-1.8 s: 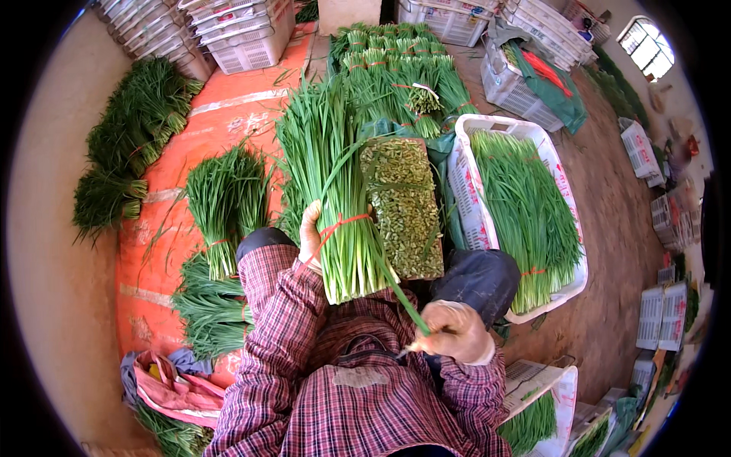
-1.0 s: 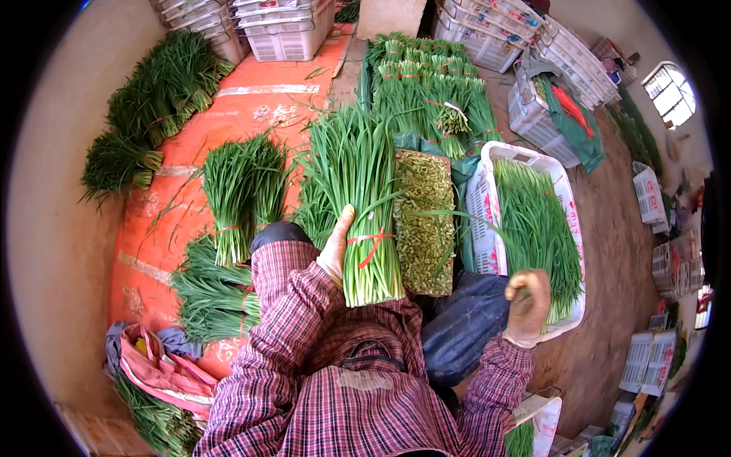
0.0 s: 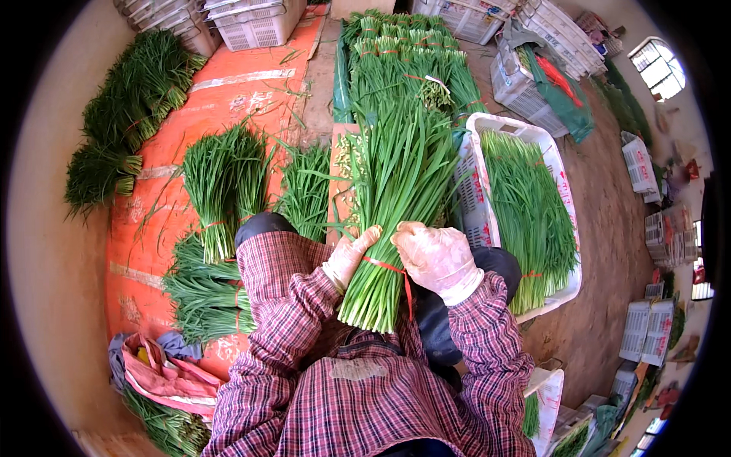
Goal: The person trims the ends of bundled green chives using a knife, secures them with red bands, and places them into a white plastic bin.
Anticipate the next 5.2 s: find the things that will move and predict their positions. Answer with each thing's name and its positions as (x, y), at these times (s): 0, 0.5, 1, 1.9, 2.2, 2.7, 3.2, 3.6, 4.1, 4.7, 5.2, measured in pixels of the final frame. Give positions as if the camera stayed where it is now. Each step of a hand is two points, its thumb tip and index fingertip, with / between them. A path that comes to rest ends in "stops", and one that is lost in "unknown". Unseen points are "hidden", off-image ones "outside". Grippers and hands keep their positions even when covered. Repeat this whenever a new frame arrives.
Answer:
chive bundle with red band: (392, 215) (388, 221) (388, 217) (388, 209) (388, 215) (374, 210) (357, 199) (354, 198) (343, 191) (335, 182) (333, 185)
left hand: (375, 229)/(383, 228) (374, 251)/(384, 232) (383, 257)/(384, 236) (384, 225)/(388, 212) (382, 222)/(391, 218) (384, 213)/(380, 199) (366, 203)/(360, 192) (361, 201)/(360, 193) (346, 191)/(353, 189) (331, 183)/(340, 179) (328, 182)/(339, 180)
right hand: (406, 249)/(407, 244) (398, 236)/(390, 220) (408, 221)/(403, 199) (383, 282)/(402, 237) (387, 283)/(400, 245) (398, 298)/(416, 286) (400, 293)/(404, 281) (403, 284)/(414, 279) (440, 308)/(449, 306) (395, 284)/(402, 271) (425, 309)/(433, 303)

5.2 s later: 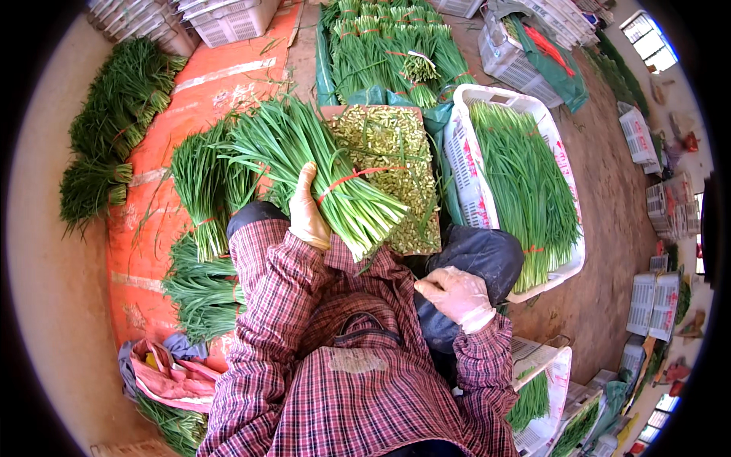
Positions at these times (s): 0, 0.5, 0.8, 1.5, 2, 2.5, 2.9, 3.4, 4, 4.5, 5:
chive bundle with red band: (315, 167) (333, 169) (324, 166) (331, 178) (338, 176) (343, 184) (344, 182) (297, 151) (311, 148) (330, 159) (331, 156)
left hand: (310, 164)/(322, 161) (340, 176)/(341, 168) (323, 170)/(333, 164) (309, 160)/(346, 167) (315, 159)/(356, 171) (321, 165)/(365, 176) (318, 166)/(361, 175) (272, 132)/(310, 135) (283, 127)/(322, 127) (298, 129)/(342, 131) (300, 126)/(344, 133)
right hand: (422, 290)/(430, 283) (382, 234)/(389, 222) (400, 303)/(404, 298) (423, 260)/(430, 237) (413, 252)/(418, 237) (409, 233)/(416, 222) (413, 237)/(419, 236) (587, 289)/(584, 284) (404, 245)/(410, 220) (393, 211)/(398, 204) (425, 240)/(428, 237)

